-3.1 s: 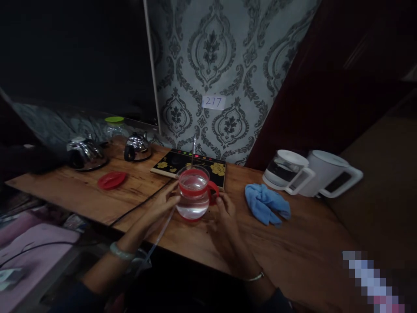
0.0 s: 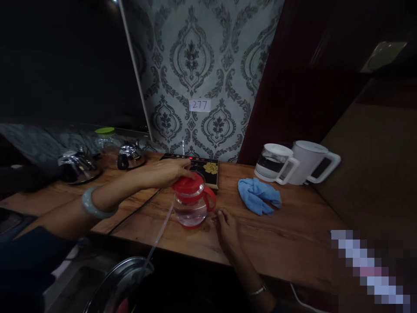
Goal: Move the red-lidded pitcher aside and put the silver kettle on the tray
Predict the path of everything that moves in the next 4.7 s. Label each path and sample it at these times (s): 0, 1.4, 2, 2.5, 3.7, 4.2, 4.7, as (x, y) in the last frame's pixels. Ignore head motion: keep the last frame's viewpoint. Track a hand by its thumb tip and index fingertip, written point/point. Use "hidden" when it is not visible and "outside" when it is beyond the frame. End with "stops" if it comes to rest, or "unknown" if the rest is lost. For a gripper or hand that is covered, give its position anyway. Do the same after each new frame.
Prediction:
glass pitcher with red handle: (191, 206) (191, 206) (191, 206) (191, 206) (190, 203) (191, 204) (229, 192)
red plastic lid: (188, 183) (190, 183) (189, 179) (189, 180) (188, 180) (188, 181) (229, 163)
blue cloth: (259, 195) (259, 195) (253, 190) (246, 194) (240, 218) stops
left hand: (185, 178)/(195, 183) (187, 181)/(189, 181) (185, 177)/(192, 170) (169, 195)/(168, 184) (188, 200)/(187, 182) (188, 195)/(184, 182) unknown
right hand: (218, 211)/(215, 217) (216, 212)/(214, 217) (251, 196)/(262, 182) (248, 205)/(248, 193) (210, 197)/(208, 201) (209, 191)/(212, 199) (259, 181)/(257, 192)

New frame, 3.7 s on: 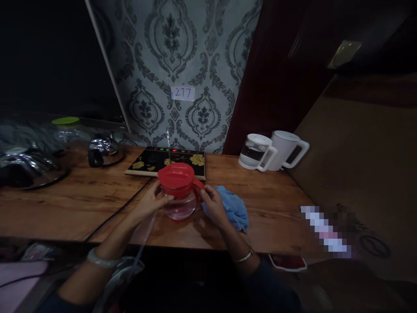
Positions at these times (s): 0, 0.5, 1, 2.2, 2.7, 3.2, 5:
glass pitcher with red handle: (179, 197) (182, 198) (223, 183) (275, 187) (274, 188) (272, 183) (299, 165)
red plastic lid: (176, 175) (176, 175) (218, 154) (281, 168) (279, 167) (276, 167) (306, 153)
blue cloth: (229, 208) (229, 208) (229, 208) (229, 208) (229, 208) (229, 204) (222, 204)
right hand: (200, 189)/(198, 194) (199, 184)/(202, 192) (248, 170)/(246, 181) (300, 181)/(300, 188) (311, 196)/(308, 195) (248, 196)/(255, 179) (278, 168)/(277, 161)

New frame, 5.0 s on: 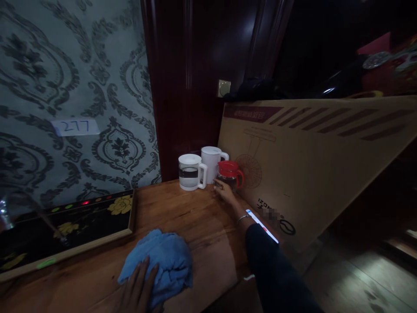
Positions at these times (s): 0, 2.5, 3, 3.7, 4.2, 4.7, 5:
glass pitcher with red handle: (228, 178) (226, 191) stops
red plastic lid: (229, 167) hidden (226, 177) stops
blue cloth: (158, 265) (150, 276) (147, 281) (175, 250) (177, 256) stops
left hand: (152, 296)/(156, 268) outside unknown
right hand: (213, 187)/(212, 180) (146, 298)/(138, 275) (136, 296)/(136, 273) (171, 247)/(172, 234) (132, 299)/(125, 285) outside outside

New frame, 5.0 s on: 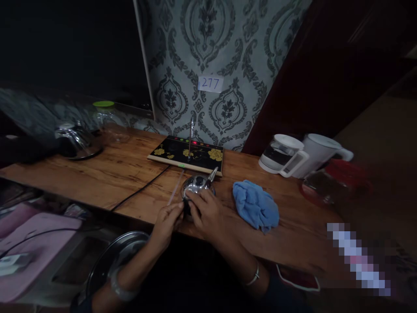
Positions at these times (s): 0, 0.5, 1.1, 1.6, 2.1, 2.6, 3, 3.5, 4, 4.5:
small silver kettle with hinged lid: (197, 195) (198, 191) (198, 195) (200, 192) (198, 195) (198, 195) (198, 191) (196, 186) (194, 180) (192, 182)
left hand: (184, 202)/(182, 217) (179, 199)/(184, 217) (184, 193)/(185, 218) (190, 192)/(185, 216) (191, 199)/(185, 216) (192, 214)/(196, 212) (187, 210)/(191, 215) (185, 190)/(185, 175) (182, 190)/(180, 177) (157, 154)/(163, 152)
right hand: (192, 202)/(184, 192) (190, 214)/(180, 200) (213, 191)/(212, 177) (212, 184)/(208, 173) (203, 204)/(198, 190) (209, 209)/(215, 191) (212, 212)/(217, 194) (216, 196)/(217, 181) (214, 182)/(211, 174) (215, 183)/(213, 177)

